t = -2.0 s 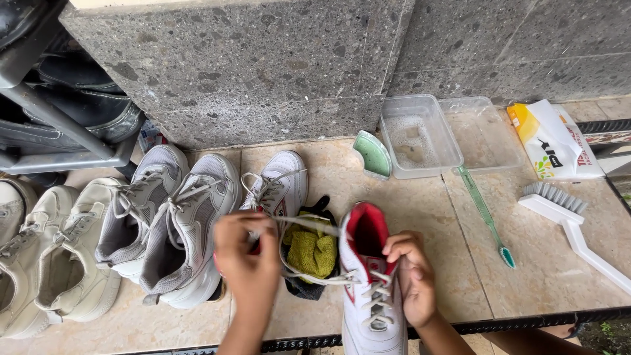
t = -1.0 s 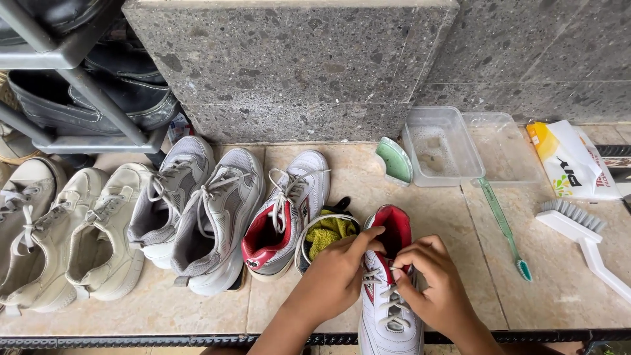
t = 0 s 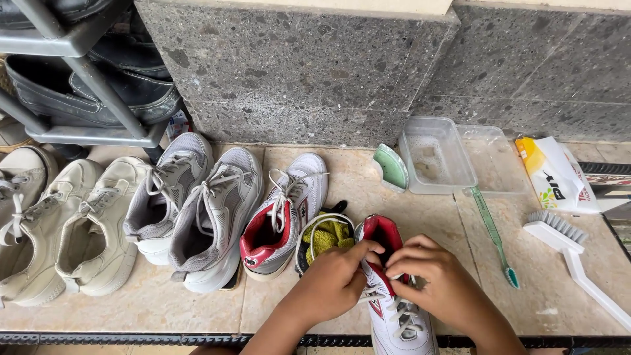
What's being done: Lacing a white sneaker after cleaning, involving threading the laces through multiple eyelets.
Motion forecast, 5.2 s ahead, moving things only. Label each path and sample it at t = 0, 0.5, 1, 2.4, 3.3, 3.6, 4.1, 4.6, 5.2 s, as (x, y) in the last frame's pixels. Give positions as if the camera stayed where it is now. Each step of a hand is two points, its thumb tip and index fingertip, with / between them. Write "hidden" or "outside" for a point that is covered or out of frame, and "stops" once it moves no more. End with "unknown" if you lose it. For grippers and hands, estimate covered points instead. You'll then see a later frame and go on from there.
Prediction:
white shoelace: (396, 294) (398, 268) (410, 266) (397, 275) (415, 285) (410, 305) (410, 305) (395, 305) (392, 299)
left hand: (360, 272)/(384, 251) (365, 273)/(383, 248) (364, 271)/(379, 275) (366, 270)/(380, 272) (366, 271)/(376, 275) (395, 272)/(381, 256) (384, 270)/(390, 258) (380, 289)/(386, 281) (379, 285)/(385, 281)
right hand: (385, 281)/(385, 276) (398, 275)/(391, 241) (433, 245)/(440, 249) (406, 261)/(412, 260) (444, 246)/(448, 242) (418, 272)/(405, 252) (404, 287)/(400, 265) (389, 294)/(389, 299) (397, 285)/(404, 284)

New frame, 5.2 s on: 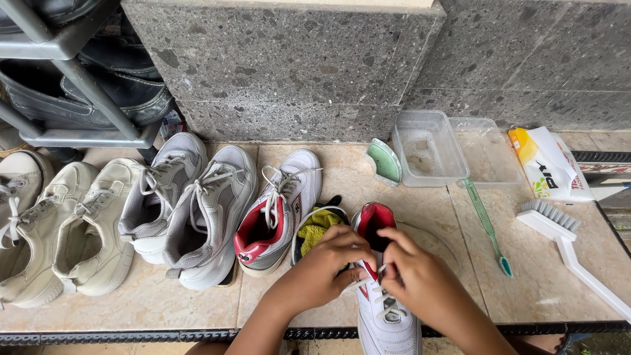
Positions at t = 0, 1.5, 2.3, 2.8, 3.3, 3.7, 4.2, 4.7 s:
white sneaker with red lining: (383, 284) (394, 283) (393, 282) (396, 281) (396, 281) (394, 281) (378, 276) (378, 276)
white shoelace: (385, 288) (403, 258) (398, 254) (396, 256) (418, 269) (401, 297) (387, 267) (383, 267)
left hand: (371, 274)/(377, 270) (373, 275)/(382, 271) (373, 272)/(380, 272) (375, 267)/(384, 267) (380, 274)/(383, 269) (395, 278)/(388, 273) (380, 267)/(386, 248) (365, 256)/(373, 261)
right hand: (391, 275)/(397, 273) (412, 254)/(406, 223) (424, 236)/(423, 234) (388, 271)/(394, 272) (475, 218)/(473, 212) (405, 261)/(388, 257) (398, 271)/(387, 257) (395, 275)/(387, 269)

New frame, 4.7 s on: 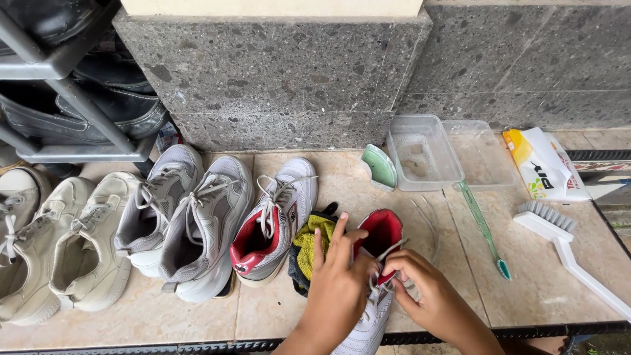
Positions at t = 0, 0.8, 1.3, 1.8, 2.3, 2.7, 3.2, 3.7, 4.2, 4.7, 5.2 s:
white sneaker with red lining: (375, 286) (366, 289) (363, 289) (367, 289) (362, 289) (369, 296) (360, 295) (362, 300) (379, 289) (392, 290) (394, 304)
white shoelace: (380, 276) (374, 288) (354, 270) (382, 289) (356, 270) (381, 285) (336, 282) (377, 267) (421, 279) (446, 293) (408, 298)
left hand: (361, 266)/(370, 271) (373, 268)/(383, 252) (300, 236)/(321, 227) (381, 280)/(377, 273) (325, 232)/(323, 236) (377, 278)/(371, 281) (294, 226)/(304, 218) (356, 257)/(366, 267) (376, 265)/(374, 259) (390, 269)/(395, 258) (399, 277)/(394, 271)
right hand: (393, 284)/(384, 278) (406, 290)/(383, 275) (402, 286)/(385, 279) (400, 284)/(386, 282) (400, 285)/(385, 281) (399, 284)/(387, 282) (399, 286)/(387, 285) (376, 283)/(376, 286) (528, 253)/(522, 269) (529, 254)/(505, 259) (423, 267)/(412, 276)

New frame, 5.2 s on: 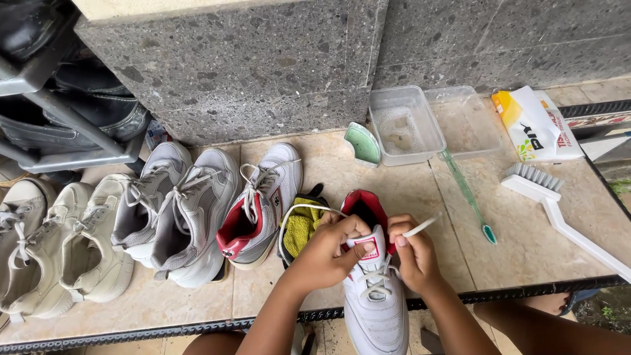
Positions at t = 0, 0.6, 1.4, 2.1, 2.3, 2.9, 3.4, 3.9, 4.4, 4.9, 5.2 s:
white sneaker with red lining: (373, 274) (353, 286) (353, 281) (353, 280) (352, 282) (347, 276) (339, 279) (339, 275) (346, 269) (327, 302) (327, 302)
white sneaker with red lining: (260, 204) (260, 204) (260, 204) (260, 204) (260, 204) (260, 204) (260, 204) (260, 204) (266, 196) (317, 218) (330, 228)
white shoelace: (386, 268) (380, 277) (378, 279) (390, 253) (388, 253) (378, 249) (378, 249) (366, 267) (368, 265) (413, 208) (403, 226)
left hand: (375, 249)/(371, 244) (371, 255)/(367, 249) (355, 261)/(353, 259) (371, 283)/(369, 264) (371, 282)/(367, 267) (372, 259)/(366, 249) (371, 259)/(364, 252) (295, 212)/(280, 213) (271, 205)/(247, 182) (285, 225)/(253, 211) (298, 230)/(273, 208)
right hand: (399, 237)/(392, 247) (394, 237)/(379, 248) (375, 250)/(377, 249) (379, 255)/(370, 238) (377, 253)/(370, 239) (377, 249)/(373, 219) (376, 248)/(372, 220) (375, 247)/(371, 220) (373, 247)/(369, 220) (434, 246)/(402, 202) (403, 283)/(389, 215)

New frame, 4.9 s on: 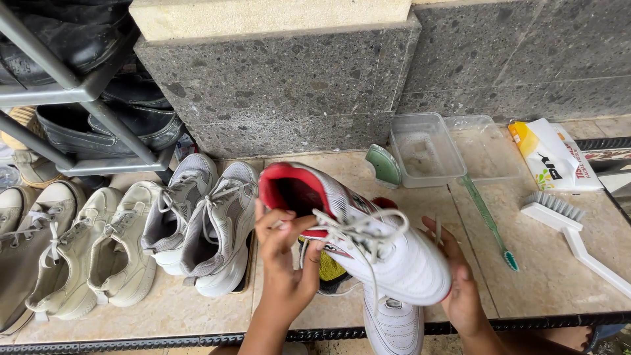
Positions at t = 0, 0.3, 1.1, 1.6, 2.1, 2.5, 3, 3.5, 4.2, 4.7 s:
white sneaker with red lining: (392, 308) (392, 308) (392, 308) (392, 308) (409, 289) (402, 287) (399, 280) (401, 282) (389, 273) (395, 273)
white sneaker with red lining: (353, 235) (366, 245) (341, 251) (302, 218) (312, 213) stops
white shoelace: (438, 231) (432, 248) (403, 262) (460, 273) (437, 292) (414, 273) (411, 274) (403, 267) (394, 256) (370, 257)
left hand: (318, 241)/(293, 225) (330, 246)/(309, 223) (319, 235)/(306, 204) (284, 198)/(282, 190) (399, 294)/(382, 281) (390, 279)/(388, 287) (384, 277)/(381, 288) (383, 261)/(377, 278) (385, 259)/(383, 239) (343, 235)/(333, 240)
right hand: (461, 270)/(425, 225) (435, 304)/(415, 237) (415, 291)/(391, 248) (581, 236)/(555, 252) (452, 267)/(444, 248) (397, 293)/(406, 248) (398, 283)/(412, 255) (397, 279)/(402, 243) (384, 275)/(385, 248) (402, 278)/(406, 251)

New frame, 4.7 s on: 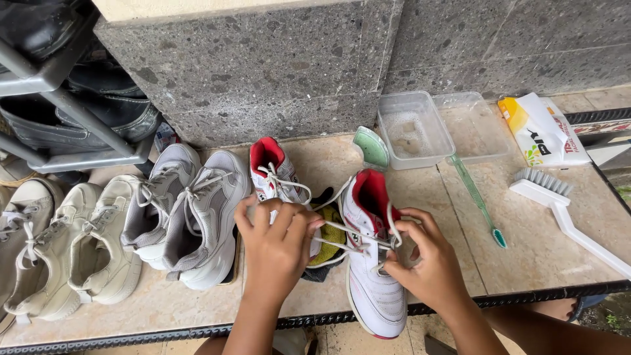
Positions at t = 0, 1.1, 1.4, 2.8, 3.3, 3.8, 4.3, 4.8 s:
white sneaker with red lining: (375, 254) (376, 256) (376, 256) (369, 256) (377, 259) (379, 257) (382, 249) (390, 259)
white shoelace: (353, 240) (323, 237) (375, 254) (353, 263) (381, 257) (379, 254) (386, 248) (381, 265)
left hand: (325, 219)/(315, 224) (243, 210)/(252, 203) (360, 245)/(364, 227) (316, 221)/(313, 201) (351, 248)/(360, 257) (335, 248)/(368, 234) (340, 253)/(369, 247) (334, 240)/(351, 194)
right hand: (388, 258)/(391, 232) (387, 262)/(384, 240) (383, 263)/(380, 240) (371, 265)/(364, 254) (403, 242)/(402, 246) (396, 248)/(394, 250) (391, 259)/(381, 247) (388, 259)/(391, 263)

